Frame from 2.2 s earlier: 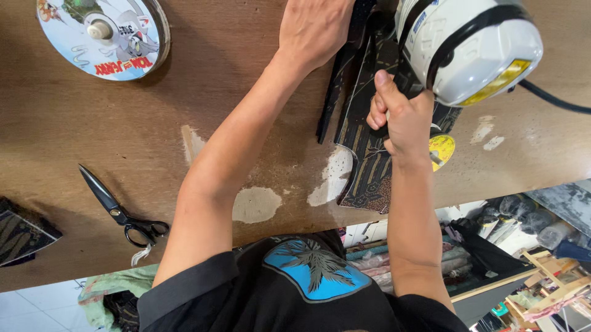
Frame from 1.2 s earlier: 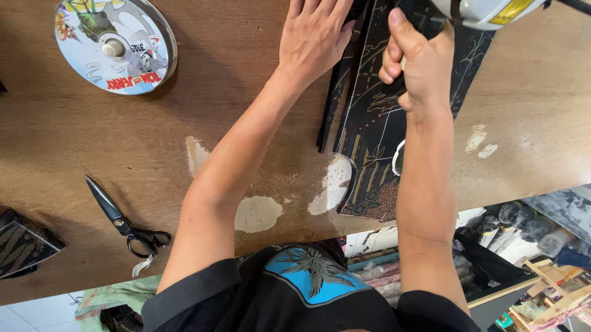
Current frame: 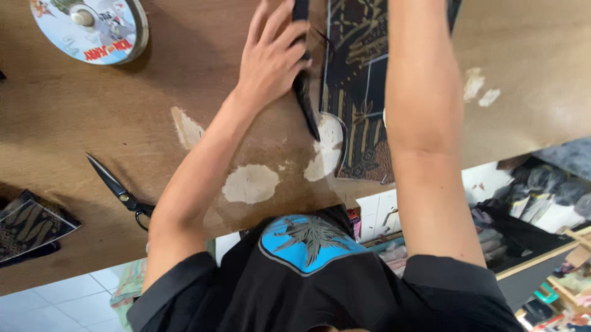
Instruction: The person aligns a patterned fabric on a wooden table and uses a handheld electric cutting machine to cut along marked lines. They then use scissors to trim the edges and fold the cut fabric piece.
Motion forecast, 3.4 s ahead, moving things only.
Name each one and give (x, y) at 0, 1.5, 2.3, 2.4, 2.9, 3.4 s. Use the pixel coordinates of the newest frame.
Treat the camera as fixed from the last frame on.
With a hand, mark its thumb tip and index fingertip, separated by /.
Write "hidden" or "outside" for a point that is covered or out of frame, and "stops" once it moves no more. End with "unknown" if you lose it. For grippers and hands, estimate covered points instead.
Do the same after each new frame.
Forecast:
white electric fabric cutting machine: hidden (433, 143) (546, 124) (542, 124) (553, 118) (510, 91)
dark patterned fabric panel: (362, 74) (362, 74) (362, 74) (362, 74) (362, 74) (337, 97)
round yellow-topped fabric weight: (395, 102) (395, 102) (499, 35) (566, 6) hidden hidden
left hand: (304, 57)/(302, 44) (333, 178)/(328, 169) (424, 30)/(417, 24) (470, 11)/(466, 2) (428, 61)/(433, 59) (348, 156)/(354, 141)
right hand: outside (416, 168)/(422, 168) (504, 142)/(509, 152) (500, 142)/(505, 151) (509, 137)/(516, 152) (475, 121)/(481, 132)

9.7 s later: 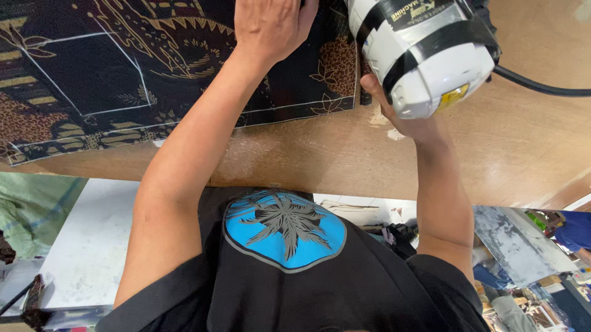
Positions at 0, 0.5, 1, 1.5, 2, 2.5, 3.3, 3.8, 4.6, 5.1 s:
white electric fabric cutting machine: (420, 51) (420, 15) (477, 37) (518, 53) (514, 57) (536, 79) (536, 79) (536, 79) hidden hidden
dark patterned fabric panel: (162, 65) (162, 65) (162, 65) (162, 65) (162, 65) (162, 65) (200, 56) (230, 44) (249, 123) (249, 123)
short brown patterned fabric strip: (364, 83) (364, 83) (364, 83) (430, 185) (181, 223) (76, 313) hidden hidden hidden hidden
right hand: (368, 84)/(375, 76) (348, 27)/(355, 54) outside (555, 2)/(556, 26) (540, 65)/(535, 79) (420, 109)/(478, 106) (351, 75)/(394, 56) (379, 31)/(414, 9) (332, 107)/(345, 94) (238, 172)/(245, 162)

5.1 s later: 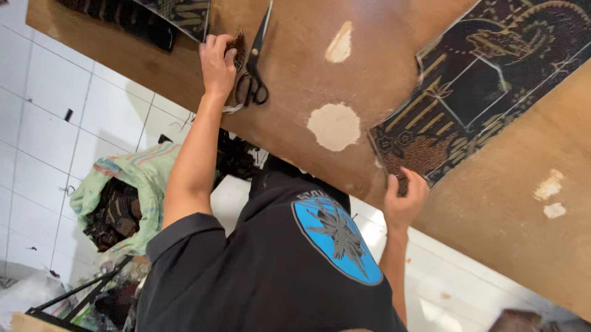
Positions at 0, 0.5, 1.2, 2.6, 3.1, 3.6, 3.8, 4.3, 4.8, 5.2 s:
black tailor scissors: (253, 60) (253, 60) (328, 134) (421, 229) (420, 225) (420, 224) (420, 223) (422, 223) (412, 236) (410, 239)
left hand: (232, 49)/(229, 39) (231, 121)/(222, 118) (311, 126)/(316, 115) (414, 199)/(445, 186) (415, 193)/(441, 186) (413, 194)/(440, 185) (413, 193)/(440, 185) (413, 194)/(439, 185) (421, 245)/(437, 235) (416, 240)/(432, 233)
right hand: (391, 174)/(402, 167) (330, 167)/(339, 159) (328, 202)/(332, 195) (383, 238)/(380, 242) (380, 235)/(377, 242) (381, 234)/(379, 241) (381, 232)/(379, 240) (383, 231)/(380, 241) (377, 232)/(376, 241) (375, 232)/(375, 242)

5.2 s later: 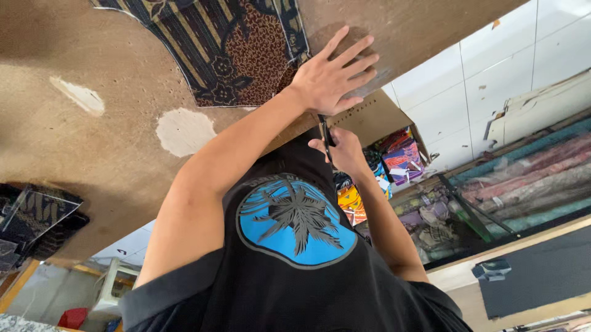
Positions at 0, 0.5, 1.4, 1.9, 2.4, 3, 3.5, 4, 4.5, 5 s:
black tailor scissors: (323, 127) (327, 126) (331, 133) (257, 115) (254, 100) (252, 90) (253, 85) (250, 84) (330, 146) (334, 143)
small patterned fabric corner piece: (289, 72) (289, 72) (289, 72) (289, 72) (289, 72) (289, 72) (289, 72) (289, 72) (311, 92) hidden
left hand: (360, 98)/(374, 67) (361, 89)/(374, 63) (277, 117)/(280, 82) (236, 137)/(243, 131) (221, 126)/(225, 143) (226, 143)/(222, 121) (230, 144)/(218, 131) (231, 151)/(214, 138) (290, 137)/(308, 114) (260, 49)/(263, 8)
right hand: (311, 141)/(326, 146) (315, 140)/(327, 145) (320, 163)/(328, 172) (251, 159)/(253, 170) (234, 117)/(228, 133) (226, 109)/(216, 122) (221, 106)/(217, 121) (223, 115)/(219, 131) (301, 168)/(293, 168) (312, 155)/(316, 159)

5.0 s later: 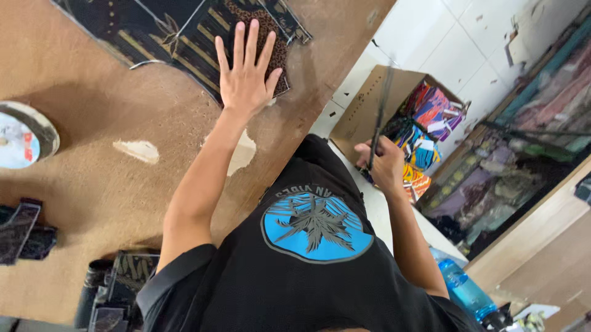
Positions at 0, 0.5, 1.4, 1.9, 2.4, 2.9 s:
dark patterned fabric panel: (180, 32) outside outside outside outside outside
black tailor scissors: (379, 124) outside outside stops
left hand: (280, 67)/(271, 30) (300, 74)/(294, 53) (330, 83)/(331, 65) outside outside (298, 10)/outside
right hand: (359, 145)/(364, 148) outside outside outside outside (304, 11)/outside

